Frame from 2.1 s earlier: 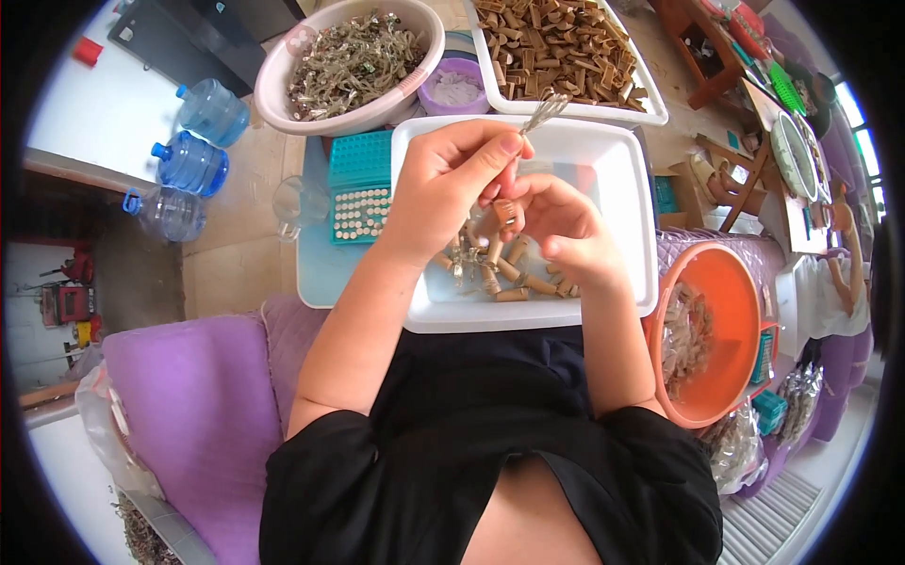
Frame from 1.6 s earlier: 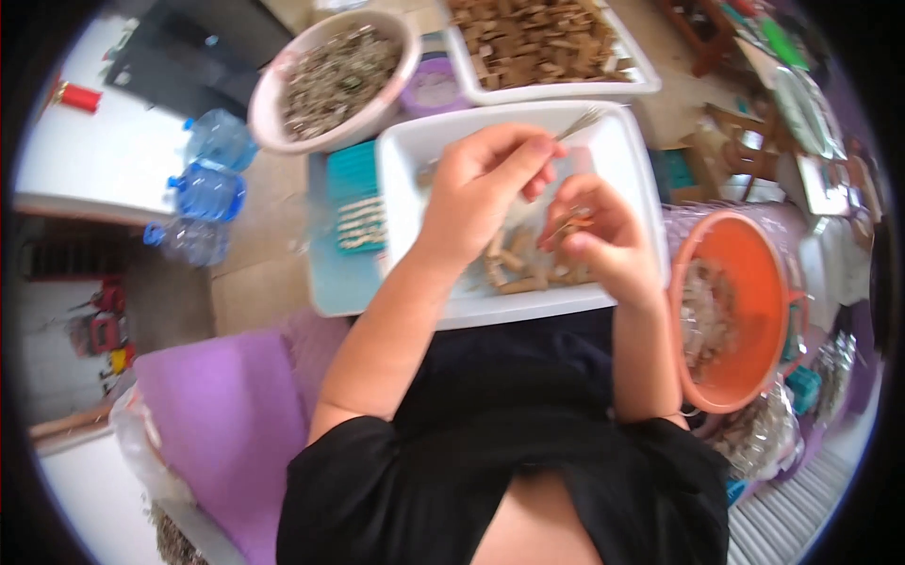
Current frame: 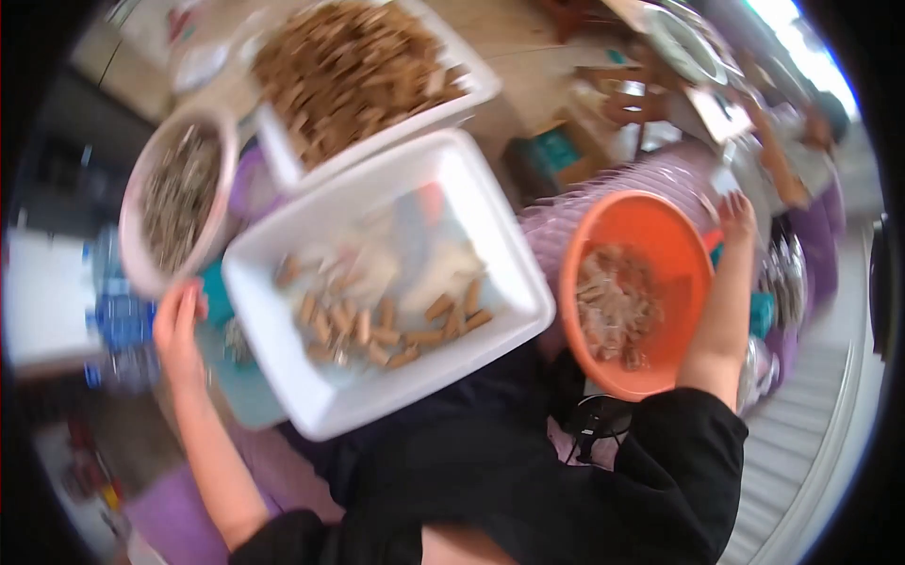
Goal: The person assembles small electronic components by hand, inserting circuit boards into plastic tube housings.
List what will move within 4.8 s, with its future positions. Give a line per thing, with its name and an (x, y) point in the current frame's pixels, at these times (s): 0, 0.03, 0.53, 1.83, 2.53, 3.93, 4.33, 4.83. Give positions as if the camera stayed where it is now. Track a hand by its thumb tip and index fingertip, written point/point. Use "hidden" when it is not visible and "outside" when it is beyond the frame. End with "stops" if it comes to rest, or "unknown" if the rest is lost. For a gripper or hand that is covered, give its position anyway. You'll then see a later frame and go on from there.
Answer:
brown tube with cord: hidden hidden hidden (274, 247) (289, 247) (363, 277) (348, 281) (342, 286)
small clear plastic bag: hidden hidden hidden (329, 305) (368, 259) (325, 310) (325, 310) hidden
left hand: (183, 303)/(190, 294) (184, 298)/(192, 287) (256, 256)/(274, 251) (259, 254)/(295, 247) (277, 255)/(292, 230) (284, 255)/(297, 244) (283, 262)/(298, 252) (287, 268)/(299, 265)
right hand: (731, 186)/(728, 182) (730, 180)/(726, 176) (364, 222)/(361, 213) (301, 258)/(299, 262) (357, 241)/(354, 225) (324, 258)/(322, 272) (322, 259)/(318, 259) (333, 257)/(330, 252)

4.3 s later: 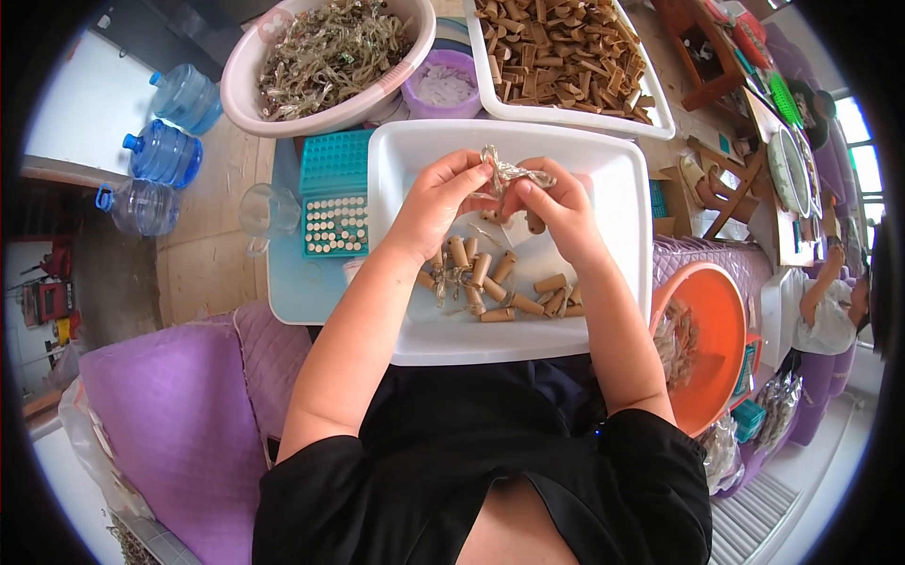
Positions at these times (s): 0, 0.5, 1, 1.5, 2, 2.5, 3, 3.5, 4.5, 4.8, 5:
brown tube with cord: (536, 219) (525, 221) (517, 202) (504, 213) (491, 207) (513, 191) (508, 208) (563, 159) (558, 183) (553, 185) (551, 196)
small clear plastic bag: (491, 232) hidden hidden hidden hidden hidden hidden (466, 188) (517, 184) (521, 181) (525, 191)
left hand: (486, 165)/(499, 165) (483, 172)/(495, 177) (480, 166)/(493, 169) (476, 160)/(479, 164) (459, 143)/(473, 149) (492, 176)/(495, 172) (503, 190)/(501, 191) (519, 209)/(507, 193) (516, 194)/(512, 184) (517, 196)/(515, 177) (521, 203)/(522, 183)
right hand: (520, 185)/(510, 183) (525, 190)/(520, 184) (538, 177)/(529, 179) (506, 219)/(507, 206) (489, 210)/(492, 180) (528, 189)/(518, 175) (516, 190)/(508, 180) (583, 149)/(575, 144) (569, 181)/(567, 171) (565, 184)/(561, 176) (564, 192)/(558, 185)

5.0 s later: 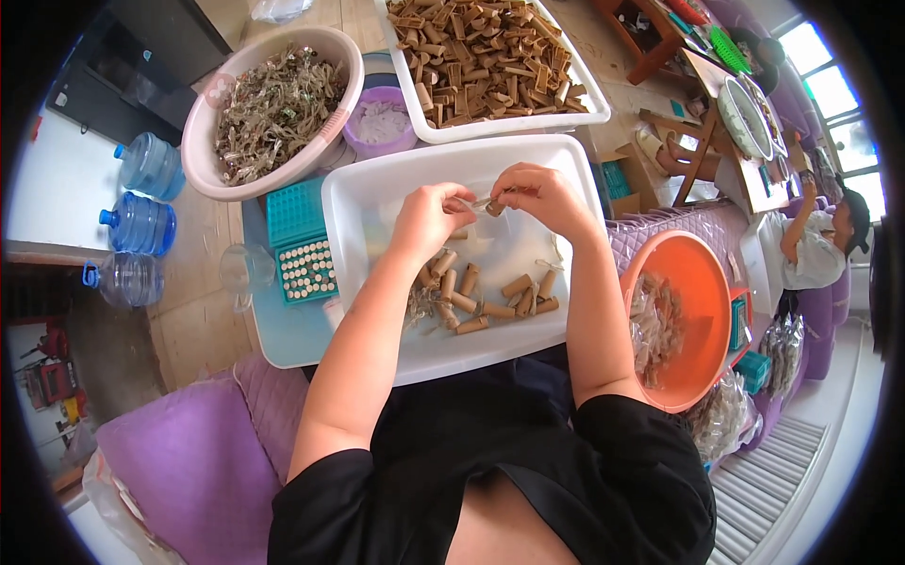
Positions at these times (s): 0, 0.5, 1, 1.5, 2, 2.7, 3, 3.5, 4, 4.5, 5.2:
brown tube with cord: (496, 206) (494, 202) (464, 201) (464, 202) (465, 205) (469, 207) (460, 203) (461, 201) (469, 192) (467, 205) (484, 193)
small clear plastic bag: (474, 206) (473, 203) (457, 201) (456, 202) (455, 206) (459, 209) (456, 207) (460, 206) (465, 190) (465, 194) (481, 182)
left hand: (471, 219)/(469, 199) (480, 221)/(475, 201) (476, 213)/(472, 192) (471, 212)/(462, 190) (468, 221)/(464, 207) (472, 219)/(464, 200) (467, 213)/(463, 196) (470, 202)/(471, 190) (480, 195)/(479, 181) (476, 178)/(477, 169) (487, 201)/(482, 188)
right hand: (507, 199)/(500, 194) (506, 199)/(499, 189) (484, 191)/(480, 183) (478, 194)/(478, 187) (481, 186)/(475, 190) (481, 191)/(486, 187) (472, 196)/(470, 189) (475, 189)/(483, 179) (482, 213)/(484, 181) (476, 201)/(483, 175) (490, 184)/(495, 167)

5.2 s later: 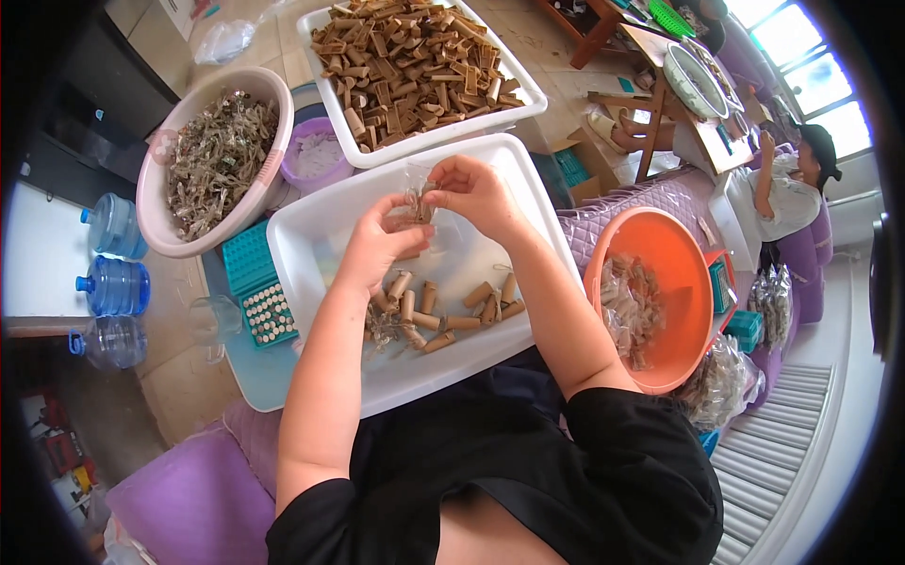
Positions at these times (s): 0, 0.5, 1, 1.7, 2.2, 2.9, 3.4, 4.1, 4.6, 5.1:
brown tube with cord: (423, 209) (410, 215) (417, 223) (410, 230) (409, 230) (416, 227) (413, 225) (420, 206) (420, 213) (412, 223)
small clear plastic bag: (419, 199) (404, 212) (407, 220) (402, 222) (402, 221) (408, 222) (406, 225) (411, 206) (414, 214) (404, 224)
left hand: (426, 218)/(421, 205) (421, 224)/(415, 208) (396, 206)/(396, 195) (384, 202)/(388, 195) (381, 200)/(386, 196) (395, 201)/(400, 196) (399, 203)/(402, 190) (388, 187)/(398, 179) (391, 199)/(398, 191) (388, 208)/(393, 196)
right hand: (429, 199)/(431, 180) (419, 205)/(422, 194) (421, 209)/(424, 192) (416, 218)/(398, 191) (413, 217)/(404, 199) (420, 212)/(414, 202) (407, 194)/(405, 186) (506, 144)/(497, 132) (428, 190)/(425, 192) (423, 199)/(418, 196)

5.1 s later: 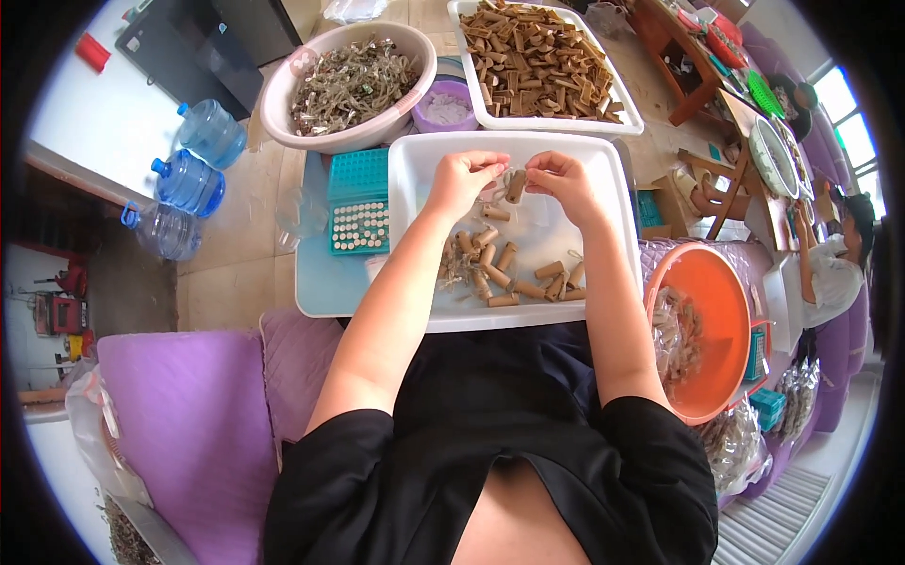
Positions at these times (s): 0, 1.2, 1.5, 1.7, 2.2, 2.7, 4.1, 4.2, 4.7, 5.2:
brown tube with cord: (516, 186) (519, 201) (530, 200) (546, 221) hidden hidden hidden hidden hidden hidden
small clear plastic bag: (509, 185) (513, 199) (521, 197) (542, 213) hidden hidden hidden hidden hidden hidden
small clear plastic bag: hidden hidden hidden hidden hidden (532, 199) (515, 163) (510, 162) (509, 161) (510, 177)
brown tube with cord: (496, 213) (496, 213) (496, 213) (496, 213) (496, 213) (496, 213) (496, 213) (496, 213) (493, 215) (549, 144)
left hand: (501, 166)/(507, 159) (514, 180)/(496, 176) (517, 171)/(502, 165) (524, 194)/(506, 181) (501, 168)/(494, 159) (494, 171)/(489, 166) (513, 174)/(504, 170) (513, 178)/(510, 176) (497, 162)/(499, 162) (498, 160)/(502, 159)
right hand: (531, 169)/(527, 166) (550, 170)/(546, 185) (535, 168)/(535, 189) (557, 192)/(565, 212) (701, 303)/(702, 309) (533, 200)/(535, 193) (523, 168)/(522, 169) (524, 161)/(523, 164) (495, 224)/(496, 213) (543, 158)/(541, 142)

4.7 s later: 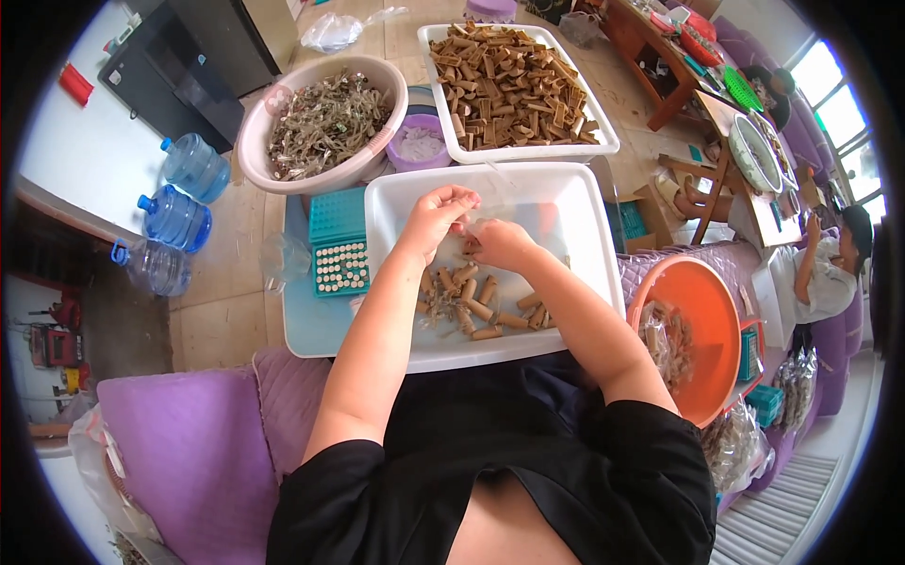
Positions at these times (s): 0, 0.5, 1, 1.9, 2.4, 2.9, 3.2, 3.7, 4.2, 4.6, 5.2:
small clear plastic bag: (484, 195) (486, 210) (494, 193) (496, 229) (494, 213) (497, 223) (495, 234) (489, 228) (486, 223) (487, 227) (484, 216)
brown tube with cord: (472, 247) (522, 175) (511, 191) (503, 227) (520, 198) (520, 204) (514, 213) (508, 212) (499, 221) (494, 219) (487, 214)
left hand: (472, 197)/(474, 196) (473, 195)/(477, 192) (486, 204)/(489, 200) (489, 237)/(494, 233) (482, 228)/(482, 219) (484, 242)/(485, 228) (485, 239)/(487, 230) (496, 233)/(494, 227) (495, 239)/(491, 229) (499, 230)/(499, 226) (497, 214)/(494, 212)
right hand: (476, 255)/(476, 243) (518, 189)/(516, 171) (498, 204)/(498, 191) (503, 216)/(499, 207) (530, 189)/(527, 182) (522, 203)/(517, 194) (520, 206)/(514, 199) (513, 201)/(509, 195) (505, 211)/(499, 206) (499, 206)/(495, 199) (494, 226)/(496, 213)

